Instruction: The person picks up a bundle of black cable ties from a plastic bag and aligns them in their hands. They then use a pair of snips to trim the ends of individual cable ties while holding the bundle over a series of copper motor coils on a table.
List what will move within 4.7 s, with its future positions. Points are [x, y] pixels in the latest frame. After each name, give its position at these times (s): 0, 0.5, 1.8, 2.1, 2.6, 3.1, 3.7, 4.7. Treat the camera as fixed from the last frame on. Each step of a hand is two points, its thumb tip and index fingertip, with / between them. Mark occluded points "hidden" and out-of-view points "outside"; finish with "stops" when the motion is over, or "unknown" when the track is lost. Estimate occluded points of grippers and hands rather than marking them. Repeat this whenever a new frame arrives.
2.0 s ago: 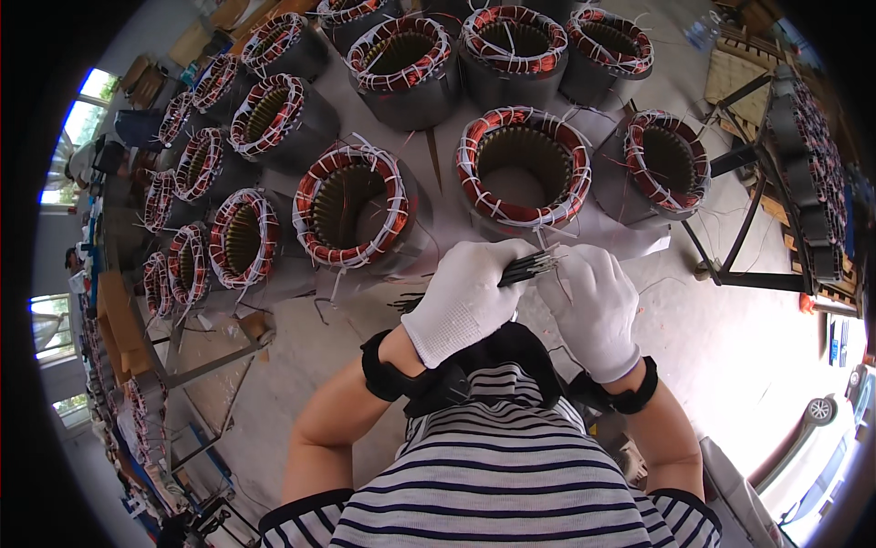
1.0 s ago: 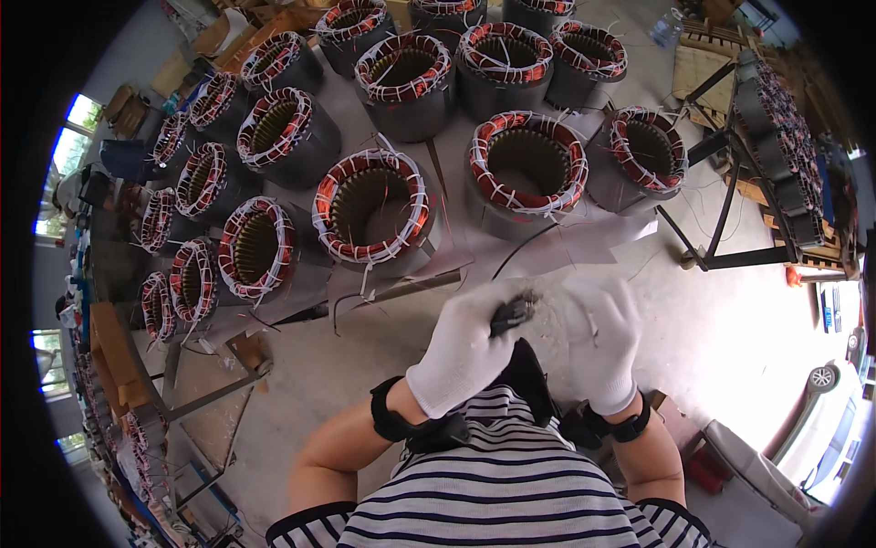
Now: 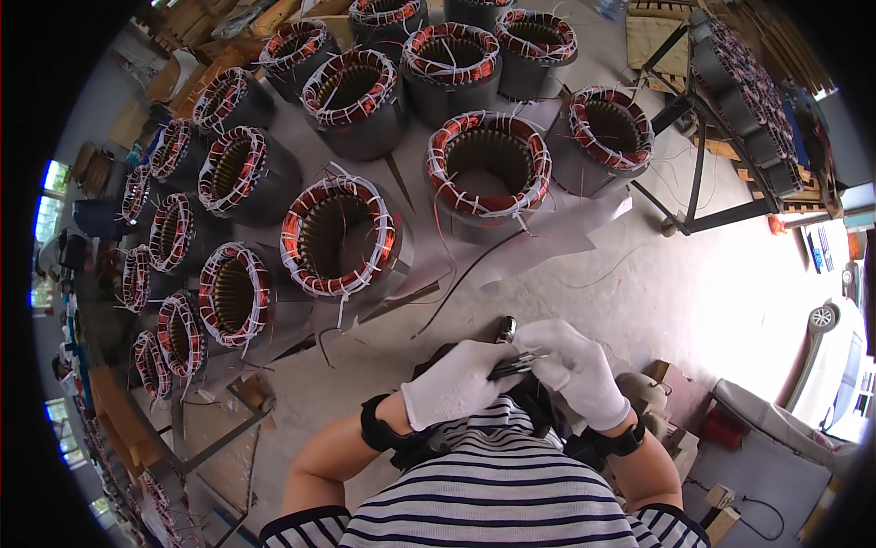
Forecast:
bundle of black wires: [506, 367] [565, 328] [629, 204] [628, 204] [633, 195] [637, 191] [642, 192] [632, 218]
single black wire: hidden hidden hidden hidden [611, 214] [614, 213] [632, 202] [604, 207]
left hand: [517, 376]/[518, 362] [578, 324]/[579, 316] [638, 208]/[633, 195] [632, 204]/[630, 191] [638, 199]/[638, 189] [645, 196]/[643, 190] [647, 197]/[641, 192] [633, 199]/[632, 185]
right hand: [537, 359]/[534, 333] [605, 299]/[600, 298] [665, 187]/[669, 168] [653, 197]/[658, 182] [665, 188]/[664, 192] [658, 195]/[654, 203] [664, 194]/[665, 202] [651, 240]/[634, 244]

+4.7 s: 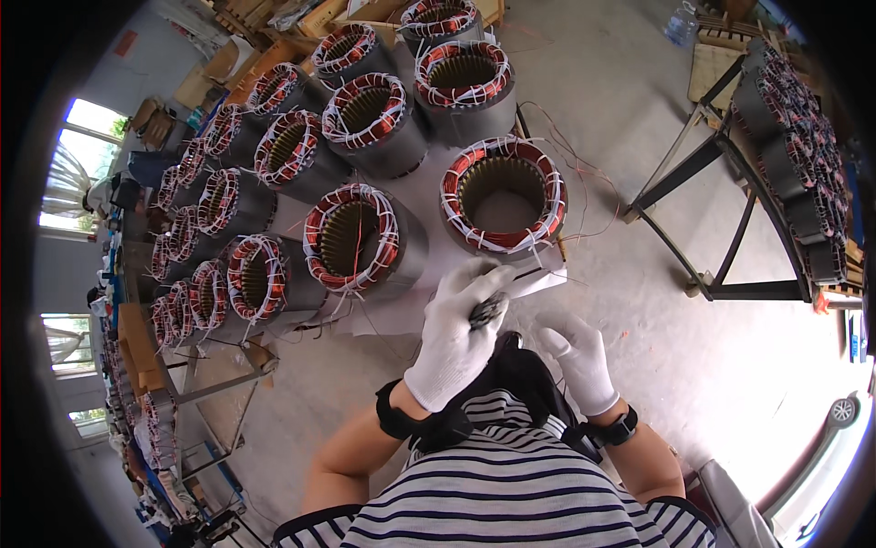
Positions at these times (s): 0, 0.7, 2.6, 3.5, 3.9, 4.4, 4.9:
bundle of black wires: [485, 311] [498, 336] [630, 308] [517, 90] [516, 80] [518, 79] [525, 75]
single black wire: [521, 275] [335, 328] [335, 328] hidden hidden hidden hidden
left hand: [494, 288]/[502, 269] [494, 355]/[513, 327] [631, 288]/[627, 287] [523, 74]/[524, 82] [519, 71]/[517, 74] [520, 69]/[514, 71] [526, 73]/[511, 65]
right hand: [541, 331]/[532, 327] [486, 360]/[489, 339] [545, 25]/[538, 31] [537, 61]/[527, 55] [515, 50]/[491, 44] [524, 61]/[511, 49] [526, 57]/[532, 61]

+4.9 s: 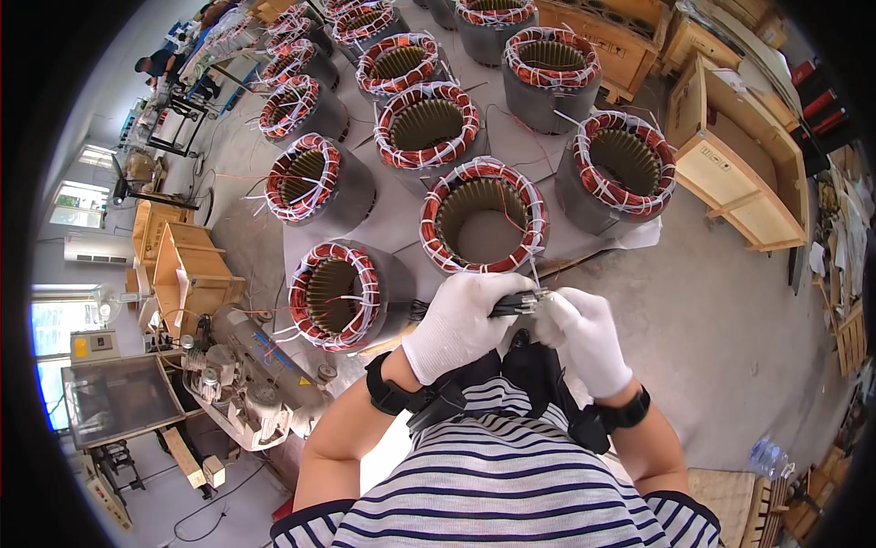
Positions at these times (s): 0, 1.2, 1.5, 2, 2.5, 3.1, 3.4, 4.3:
bundle of black wires: [511, 304] [514, 286] [515, 284] [511, 278] [516, 281] [509, 336] [505, 367] [263, 400]
single black wire: [528, 295] [531, 286] [532, 285] [529, 280] [533, 280] [528, 299] [502, 306] [403, 330]
left hand: [512, 305]/[528, 285] [521, 296]/[527, 288] [524, 292]/[531, 286] [522, 286]/[528, 283] [526, 290]/[531, 286] [508, 330]/[526, 292] [499, 379]/[511, 351] [276, 411]/[282, 404]
right hand: [548, 303]/[548, 311] [558, 298]/[563, 282] [545, 302]/[547, 301] [546, 293]/[540, 304] [552, 288]/[548, 292] [561, 333]/[559, 313] [533, 358]/[515, 345] [359, 405]/[360, 402]

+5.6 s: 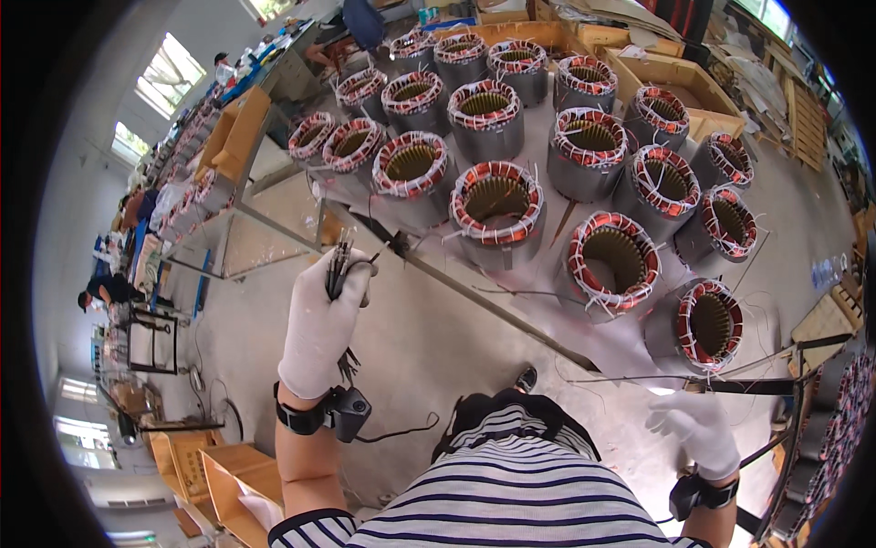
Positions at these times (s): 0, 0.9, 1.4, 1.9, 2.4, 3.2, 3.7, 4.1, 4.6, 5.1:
bundle of black wires: [337, 277] [584, 119] [592, 111] [570, 94] [540, 76] [560, 90] [555, 83] [563, 79] [372, 2] [328, 126]
left hand: [366, 263]/[370, 272] [582, 127]/[566, 128] [592, 118]/[581, 121] [579, 108]/[567, 114] [547, 87]/[536, 93] [559, 97]/[548, 105] [555, 88]/[545, 97] [566, 89]/[559, 98] outside [361, 131]/[371, 137]
right hand: [665, 417]/[650, 413] [657, 195]/[658, 198] [673, 209]/[672, 208] [655, 219]/[663, 219] [655, 227]/[663, 224] [581, 135]/[581, 134] [593, 129]/[598, 142] [651, 127]/[650, 137] [674, 153]/[677, 163] [724, 156]/[727, 167]

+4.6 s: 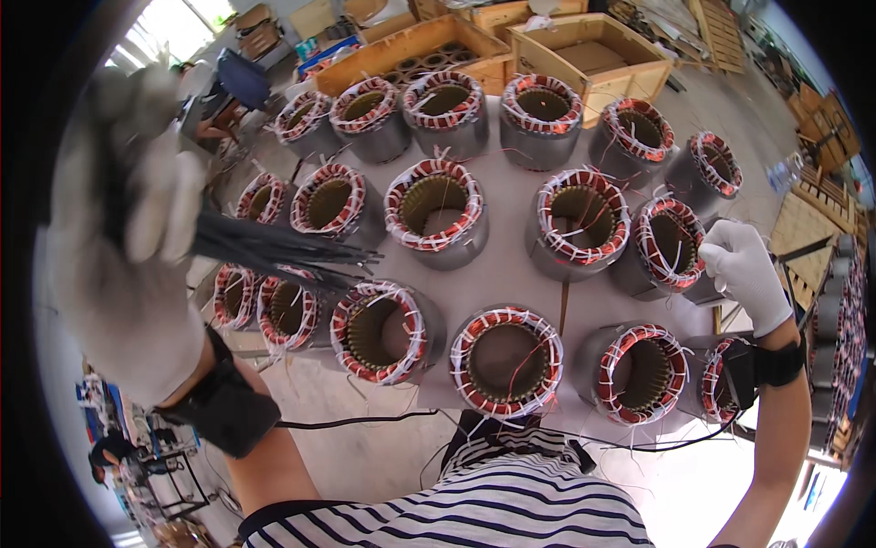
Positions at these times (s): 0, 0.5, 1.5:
bundle of black wires: [205, 230] [319, 489] [745, 437]
left hand: [96, 136]/[148, 78] [367, 478]/[379, 466] [752, 441]/[753, 439]
right hand: [707, 250]/[710, 261] [766, 259]/[767, 271] [826, 361]/[820, 359]

